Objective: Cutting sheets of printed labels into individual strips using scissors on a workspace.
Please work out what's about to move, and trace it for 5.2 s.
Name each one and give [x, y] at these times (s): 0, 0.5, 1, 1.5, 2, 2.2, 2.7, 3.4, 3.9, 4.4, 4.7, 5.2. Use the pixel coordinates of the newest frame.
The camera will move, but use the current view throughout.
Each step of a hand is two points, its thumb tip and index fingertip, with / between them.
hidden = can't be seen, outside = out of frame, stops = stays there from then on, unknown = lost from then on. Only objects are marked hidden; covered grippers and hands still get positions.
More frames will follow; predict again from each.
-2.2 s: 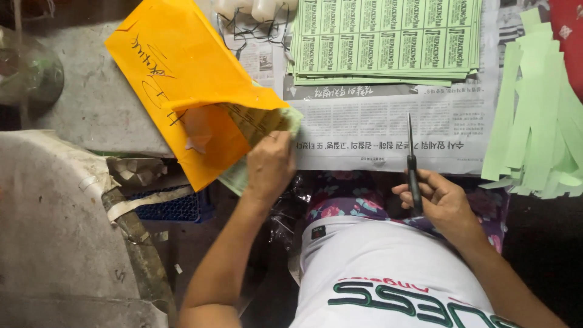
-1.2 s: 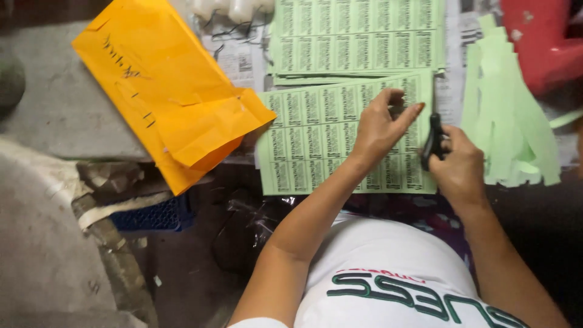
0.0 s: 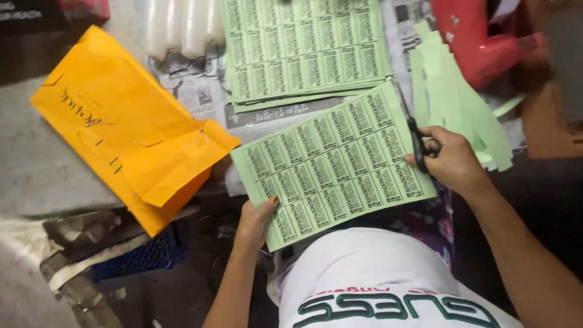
black-handled scissors: [414, 131] [498, 143] [472, 186] [463, 164] [463, 161] [459, 165] [458, 166] [465, 162] [469, 160] [479, 146] [463, 146] [475, 129]
green printed label sheet: [333, 166] [320, 147] [323, 108] [329, 109] [329, 109] [327, 110] [326, 112] [336, 120] [343, 129] [359, 139] stops
left hand: [275, 201]/[274, 196] [268, 185]/[263, 174] [269, 153]/[255, 149] [269, 151]/[263, 146] [271, 149]/[264, 144] [269, 148]/[264, 144] [270, 153]/[264, 146] [281, 155]/[275, 148] [284, 161]/[280, 154] [299, 162]/[296, 154] [296, 165]/[293, 161] [297, 166]/[295, 162]
right hand: [405, 160]/[411, 137] [498, 176]/[489, 155] [482, 210]/[460, 191] [467, 190]/[453, 172] [469, 188]/[455, 169] [462, 191]/[452, 173] [461, 190]/[450, 175] [463, 183]/[452, 174] [464, 181]/[455, 172] [478, 159]/[462, 157] [465, 167]/[457, 162] [473, 144]/[461, 145]

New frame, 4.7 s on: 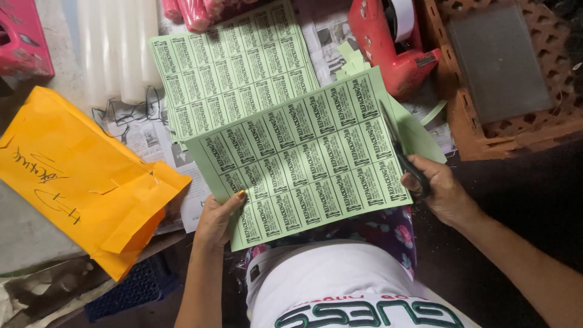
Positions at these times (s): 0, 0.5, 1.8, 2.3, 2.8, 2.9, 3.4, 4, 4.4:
black-handled scissors: [401, 155] [398, 142] [394, 138] [390, 130] [379, 101] [341, 92] [281, 49] [296, 107] [337, 126]
green printed label sheet: [301, 159] [300, 161] [298, 162] [301, 166] [284, 173] [283, 174] [198, 135] [246, 160] [248, 169]
left hand: [245, 192]/[244, 189] [244, 195]/[243, 190] [245, 193]/[243, 189] [245, 195]/[243, 190] [224, 193]/[228, 180] [222, 191]/[227, 181] [37, 203]/[76, 182] [240, 213]/[247, 215] [221, 228]/[220, 229]
right hand: [405, 175]/[398, 171] [398, 157]/[390, 158] [391, 153]/[391, 155] [381, 139]/[380, 140] [360, 139]/[369, 97] [333, 136]/[337, 80] [264, 95]/[259, 49] [266, 124]/[287, 119] [317, 158]/[333, 132]

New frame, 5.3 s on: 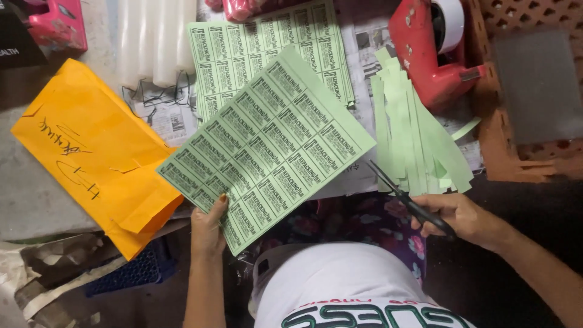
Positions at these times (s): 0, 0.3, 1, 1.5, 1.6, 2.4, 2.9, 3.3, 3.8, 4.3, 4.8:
black-handled scissors: [408, 202] [418, 181] [421, 176] [415, 175] [416, 175] [429, 168] [431, 164] [434, 155] [443, 149] [437, 138] [424, 119]
green printed label sheet: [266, 150] [281, 128] [288, 122] [289, 125] [290, 125] [316, 143] [319, 145] [329, 155] [336, 164] stops
left hand: [227, 197]/[218, 188] [234, 176]/[215, 172] [239, 169]/[213, 170] [240, 170]/[233, 165] [240, 170]/[235, 165] [262, 176]/[257, 171] [266, 176]/[263, 173] [270, 184]/[267, 188] [276, 183]/[274, 183] [279, 183]/[277, 183] [279, 178]/[277, 178]
right hand: [424, 225]/[406, 204] [434, 208]/[408, 186] [437, 203]/[411, 178] [421, 206]/[410, 183] [423, 205]/[411, 184] [429, 192]/[417, 179] [429, 186]/[421, 180] [437, 176]/[419, 168] [433, 157]/[423, 153] [426, 145]/[422, 147] [419, 136]/[418, 135]

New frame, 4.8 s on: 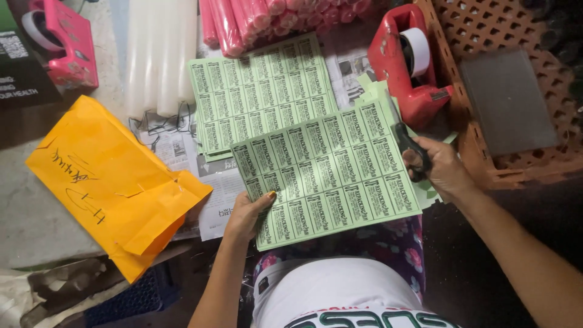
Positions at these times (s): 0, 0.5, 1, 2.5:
black-handled scissors: [403, 135] [412, 137] [416, 184] [331, 180]
green printed label sheet: [326, 176] [269, 101] [267, 94] [251, 101]
left hand: [274, 195]/[272, 195] [231, 125]/[224, 127] [216, 103]/[201, 103] [169, 194]/[153, 188]
right hand: [400, 150]/[399, 149] [403, 164]/[403, 146] [401, 209]/[406, 193] [329, 215]/[332, 190]

